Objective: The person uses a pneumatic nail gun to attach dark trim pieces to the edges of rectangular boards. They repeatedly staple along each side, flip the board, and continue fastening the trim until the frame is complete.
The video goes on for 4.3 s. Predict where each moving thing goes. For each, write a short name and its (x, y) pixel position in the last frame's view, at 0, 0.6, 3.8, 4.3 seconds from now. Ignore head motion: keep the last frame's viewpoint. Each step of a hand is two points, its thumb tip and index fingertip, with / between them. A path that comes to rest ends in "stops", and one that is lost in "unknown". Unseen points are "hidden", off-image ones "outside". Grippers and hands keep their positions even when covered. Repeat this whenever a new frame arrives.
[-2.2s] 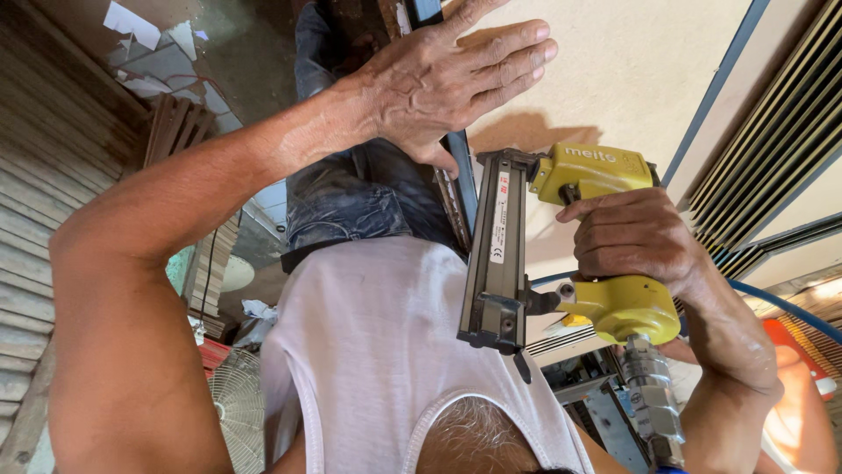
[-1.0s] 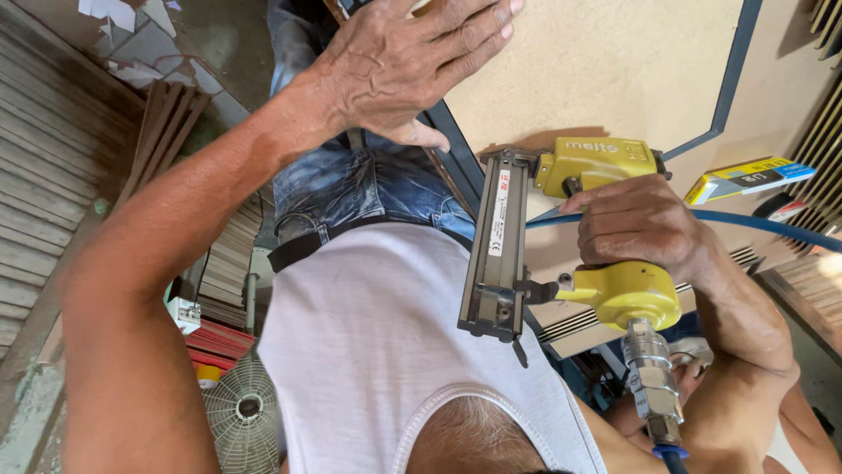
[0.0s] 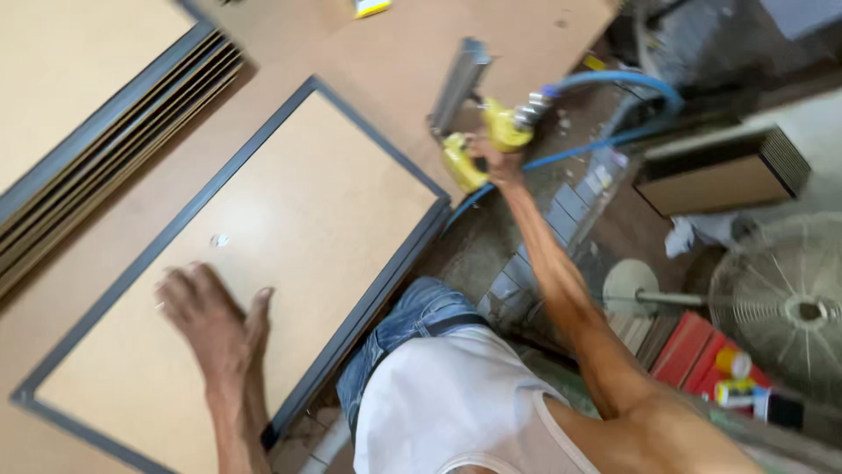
yellow pneumatic nail gun: (476, 129) (467, 122) (499, 105) (546, 154)
beige board with dark trim: (243, 290) (262, 277) outside outside
left hand: (271, 294)/(201, 270) (221, 239)/(194, 264) (211, 170)/(159, 125) (305, 190)/(249, 174)
right hand: (475, 136)/(474, 124) (460, 124)/(469, 120) (507, 105)/(514, 95) (568, 163)/(573, 161)

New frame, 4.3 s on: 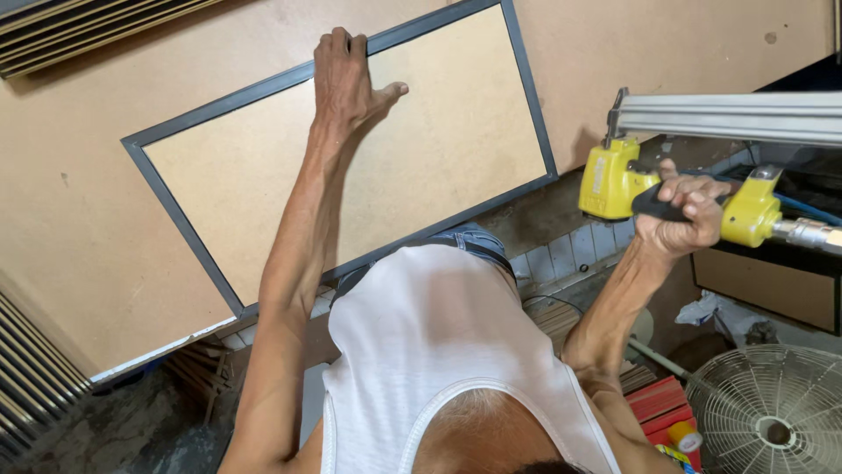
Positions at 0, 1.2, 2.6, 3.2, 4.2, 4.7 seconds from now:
yellow pneumatic nail gun: (678, 178) (481, 153) (451, 124) (423, 82) (477, 144) (495, 140)
left hand: (412, 88)/(366, 41) (445, 219)/(443, 168) (417, 177)/(408, 126) (400, 159)/(383, 111) (406, 112)/(404, 128) (418, 112)/(427, 124)
right hand: (695, 200)/(702, 200) (461, 156)/(471, 145) (429, 136)/(456, 115) (396, 102)/(417, 83) (448, 185)/(447, 176) (462, 181)/(465, 172)

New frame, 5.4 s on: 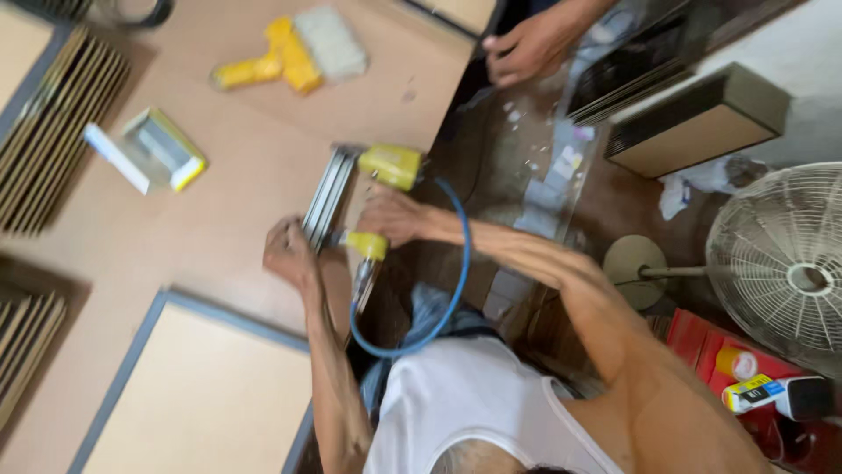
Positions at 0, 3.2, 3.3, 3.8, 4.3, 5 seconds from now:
yellow pneumatic nail gun: (362, 198) (361, 175) (361, 175) (358, 172) (406, 185) (420, 193)
strip of metal nails: hidden hidden (218, 129) (277, 192) (364, 197) hidden
left hand: (291, 225)/(295, 219) (174, 110)/(174, 126) (219, 124)/(220, 119) (271, 206)/(269, 201) (367, 193)/(363, 192) (379, 191)/(375, 191)
right hand: (368, 242)/(357, 234) (391, 208)/(377, 203) (388, 211)/(376, 203) (382, 215)/(368, 206) (436, 218)/(418, 217) (447, 230)/(427, 228)

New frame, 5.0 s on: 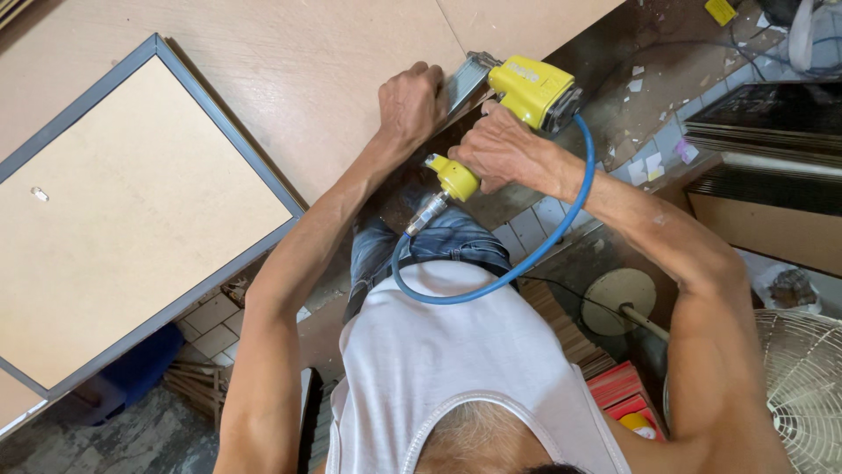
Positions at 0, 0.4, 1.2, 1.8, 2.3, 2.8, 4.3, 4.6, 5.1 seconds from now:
yellow pneumatic nail gun: (487, 116) (486, 117) (448, 115) (390, 109) (484, 91) (348, 186) (234, 178) (236, 176) (197, 137)
left hand: (445, 85)/(440, 81) (458, 101)/(453, 90) (266, 148)/(301, 166) (240, 136)/(261, 132) (205, 223)/(168, 207) (329, 260)/(280, 191) (224, 233)/(209, 183) (223, 230)/(211, 186) (186, 203)/(172, 144)
right hand: (487, 175)/(468, 160) (489, 175)/(469, 161) (468, 160)/(447, 145) (422, 154)/(408, 136) (483, 117)/(496, 95) (347, 190)/(359, 176) (171, 216)/(194, 190) (169, 219)/(190, 192) (129, 175)/(146, 148)

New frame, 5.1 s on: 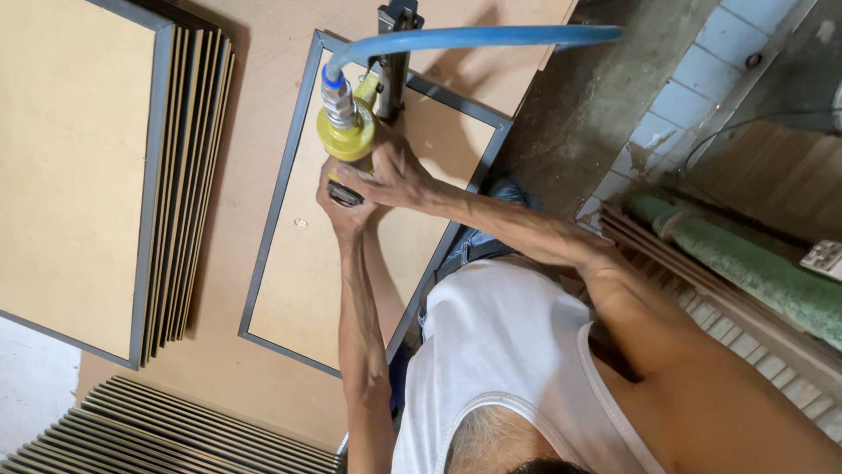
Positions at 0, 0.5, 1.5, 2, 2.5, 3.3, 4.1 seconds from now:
yellow pneumatic nail gun: (362, 121) (335, 99) (454, 36) (385, 51) (340, 74) (310, 184) (287, 216)
left hand: (378, 186)/(344, 148) (353, 173)/(334, 141) (282, 205)/(270, 207) (313, 181)/(295, 190) (319, 175)/(301, 187) (288, 230)/(276, 236) (287, 221)/(276, 231)
right hand: (339, 172)/(338, 146) (311, 148)/(309, 115) (453, 53)/(472, 27) (401, 65)/(406, 53) (349, 85)/(346, 65) (335, 196)/(322, 184) (311, 225)/(293, 216)

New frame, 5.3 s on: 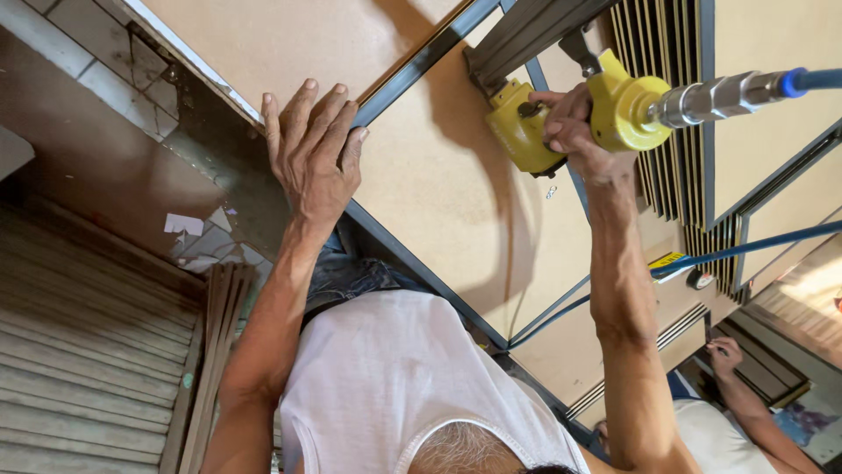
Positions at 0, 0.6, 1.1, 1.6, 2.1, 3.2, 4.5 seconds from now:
yellow pneumatic nail gun: (559, 95) (551, 111) (496, 141) (551, 151) (637, 148) (488, 280) (528, 345)
left hand: (365, 130)/(354, 109) (370, 127)/(359, 104) (375, 119)/(365, 99) (377, 145)/(363, 112) (373, 232)/(381, 172) (371, 247)/(388, 181) (407, 277)/(424, 230)
right hand: (562, 124)/(563, 123) (548, 154)/(564, 145) (494, 186)/(515, 177) (553, 203)/(557, 206) (635, 164)/(648, 162) (508, 313)/(516, 303) (540, 378)/(551, 363)

